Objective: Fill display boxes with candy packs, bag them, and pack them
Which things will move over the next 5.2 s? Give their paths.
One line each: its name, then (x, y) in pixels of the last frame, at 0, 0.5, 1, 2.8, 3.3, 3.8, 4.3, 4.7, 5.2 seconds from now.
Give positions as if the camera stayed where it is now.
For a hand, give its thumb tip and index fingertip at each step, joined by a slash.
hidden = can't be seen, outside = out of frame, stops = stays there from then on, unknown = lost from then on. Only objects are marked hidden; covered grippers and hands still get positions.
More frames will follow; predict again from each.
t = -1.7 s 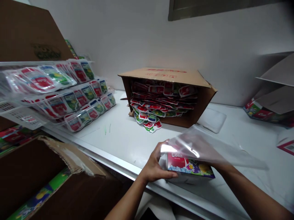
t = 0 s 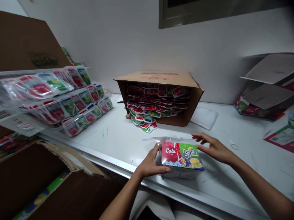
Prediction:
clear plastic bag: (178, 150) (179, 146) (179, 140) (185, 149) (176, 136) (172, 132) (173, 134) (176, 138) (177, 137)
right hand: (197, 144)/(192, 136) (193, 137)/(188, 136) (204, 166)/(202, 165) (194, 173)/(204, 144) (193, 171)/(196, 146) (187, 155)/(190, 131) (190, 152)/(186, 153) (200, 169)/(193, 168) (208, 151)/(206, 136)

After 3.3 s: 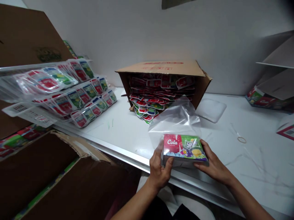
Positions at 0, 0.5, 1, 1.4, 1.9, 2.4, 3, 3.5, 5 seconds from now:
clear plastic bag: (177, 128) (174, 124) (174, 126) (177, 130) (179, 129) (181, 130) (184, 128) (186, 133) (186, 130)
left hand: (171, 159)/(163, 142) (170, 158)/(165, 143) (172, 158)/(165, 143) (173, 165)/(163, 143) (171, 158)/(164, 141) (171, 155)/(165, 139) (172, 154)/(167, 139) (172, 152)/(170, 133) (172, 159)/(167, 130)
right hand: (194, 162)/(198, 138) (188, 146)/(192, 123) (191, 143)/(187, 144) (200, 160)/(193, 158) (210, 143)/(209, 129) (204, 154)/(198, 140) (205, 168)/(207, 152) (208, 155)/(205, 154) (206, 153)/(215, 143)

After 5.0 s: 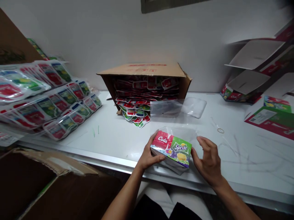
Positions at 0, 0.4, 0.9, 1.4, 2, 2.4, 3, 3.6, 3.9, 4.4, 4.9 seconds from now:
clear plastic bag: (174, 128) (174, 141) (179, 140) (177, 139) (178, 139) (179, 138) (182, 136) (178, 132) (170, 133) (170, 129) (175, 130)
left hand: (163, 159)/(157, 131) (163, 158)/(157, 134) (164, 163)/(156, 134) (163, 157)/(157, 135) (164, 160)/(156, 140) (156, 158)/(153, 144) (151, 157)/(152, 150) (156, 161)/(150, 149) (157, 160)/(153, 152) (159, 159)/(151, 142) (159, 159)/(153, 140)
right hand: (193, 148)/(199, 138) (195, 140)/(194, 139) (193, 170)/(193, 173) (192, 170)/(197, 161) (179, 166)/(180, 150) (181, 166)/(180, 152) (182, 165)/(181, 155) (185, 171)/(177, 148) (185, 169)/(181, 145) (196, 158)/(191, 143) (194, 152)/(191, 149)

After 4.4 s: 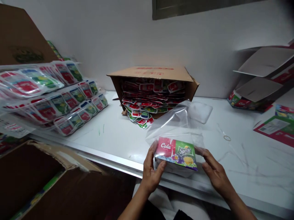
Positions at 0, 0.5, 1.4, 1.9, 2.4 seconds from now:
clear plastic bag: (175, 133) (180, 134) (188, 140) (185, 140) (190, 153)
left hand: (163, 162)/(156, 144) (164, 162)/(157, 142) (167, 163)/(156, 141) (156, 152)/(158, 145) (152, 163)/(153, 156)
right hand: (201, 163)/(196, 148) (199, 158)/(196, 155) (201, 163)/(197, 158) (200, 162)/(196, 159) (200, 162)/(197, 155)

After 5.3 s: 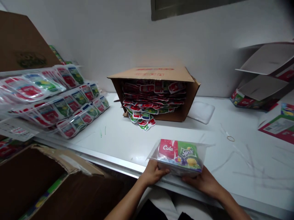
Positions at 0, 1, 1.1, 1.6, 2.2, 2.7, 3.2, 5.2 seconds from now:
Cola and Sprite candy display box: (178, 158) (174, 143) (175, 144) (173, 142) stops
clear plastic bag: (178, 158) (174, 152) (174, 152) (173, 149) (174, 154) (173, 156) (173, 156) (171, 155)
left hand: (170, 164)/(170, 154) (165, 156)/(160, 139) (164, 156)/(161, 141) (164, 154)/(157, 141) (156, 164)/(155, 166) (157, 178)/(154, 174) (153, 185)/(157, 190) (156, 169)/(169, 170)

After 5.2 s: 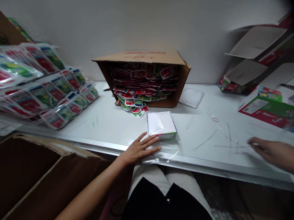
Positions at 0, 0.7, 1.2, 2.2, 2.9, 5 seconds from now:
Cola and Sprite candy display box: (161, 125) (161, 126) (162, 126) (162, 130) (162, 131) (100, 145)
clear plastic bag: (162, 137) (162, 132) (162, 131) (162, 133) (163, 133) (70, 147)
left hand: (149, 150)/(160, 149) (151, 152)/(156, 143) (151, 148)/(155, 139) (152, 149)/(156, 140) (146, 136)/(148, 136) (34, 170)/(72, 135)

